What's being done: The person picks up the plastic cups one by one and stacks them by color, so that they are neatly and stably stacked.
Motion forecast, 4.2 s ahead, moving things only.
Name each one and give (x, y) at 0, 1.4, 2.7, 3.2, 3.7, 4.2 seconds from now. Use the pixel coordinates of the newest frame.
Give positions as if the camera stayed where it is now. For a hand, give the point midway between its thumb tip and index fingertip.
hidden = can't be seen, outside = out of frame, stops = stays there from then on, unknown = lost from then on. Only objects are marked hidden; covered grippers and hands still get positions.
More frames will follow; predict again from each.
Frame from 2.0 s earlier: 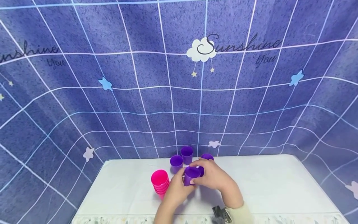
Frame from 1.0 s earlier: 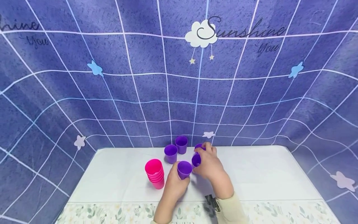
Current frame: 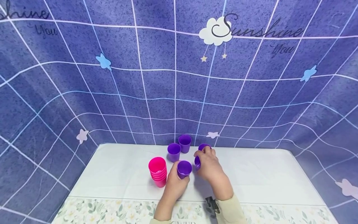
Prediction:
purple plastic cup stack: (184, 169) (186, 173) (185, 176) stops
purple plastic cup: (198, 162) (203, 158) (191, 165) (191, 168) (189, 170) (189, 171)
left hand: (182, 170) (185, 174) (187, 173) (187, 173) (187, 175) (187, 176)
right hand: (193, 164) (199, 154) (185, 164) (184, 168) (183, 173) (182, 169)

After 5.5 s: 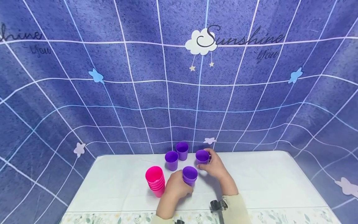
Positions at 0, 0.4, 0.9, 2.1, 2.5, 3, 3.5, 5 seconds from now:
purple plastic cup stack: (190, 180) (191, 179) (191, 180) (188, 184) (187, 186) (186, 187) (186, 188) (182, 190)
purple plastic cup: (202, 157) (203, 157) (203, 154) (191, 170) (190, 174) (188, 178) (188, 180) (182, 182)
right hand: (197, 158) (197, 157) (198, 152) (184, 170) (184, 175) (183, 180) (183, 180) (180, 153)

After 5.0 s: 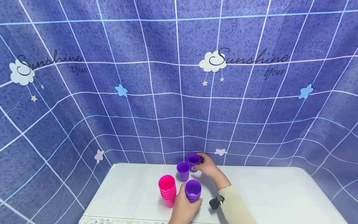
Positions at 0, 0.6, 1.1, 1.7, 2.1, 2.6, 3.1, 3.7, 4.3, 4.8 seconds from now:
purple plastic cup: (194, 162) (196, 160) (200, 160) (201, 161) (203, 163) (198, 170) (197, 175) (196, 178) (195, 179) (194, 180)
right hand: (191, 162) (192, 159) (196, 157) (197, 158) (199, 157) (195, 164) (193, 171) (193, 177) (191, 178) (190, 180)

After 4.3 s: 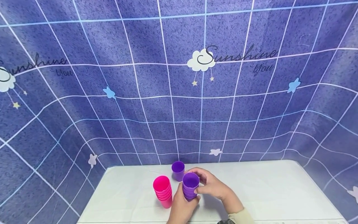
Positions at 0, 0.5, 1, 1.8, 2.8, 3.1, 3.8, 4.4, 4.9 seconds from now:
purple plastic cup: (178, 170) (178, 170) (178, 170) (178, 170) (178, 170) (181, 168) (187, 166) (193, 163) (196, 163)
right hand: (186, 182) (186, 184) (188, 186) (190, 175) (176, 172) (178, 170) (184, 167) (190, 161) (193, 158)

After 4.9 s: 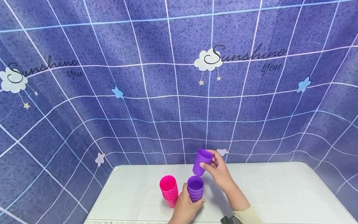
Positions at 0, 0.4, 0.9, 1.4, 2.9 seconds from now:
purple plastic cup: (202, 162) (200, 167) (197, 173) (196, 178) (193, 186)
right hand: (199, 158) (196, 162) (192, 169) (192, 176) (188, 187)

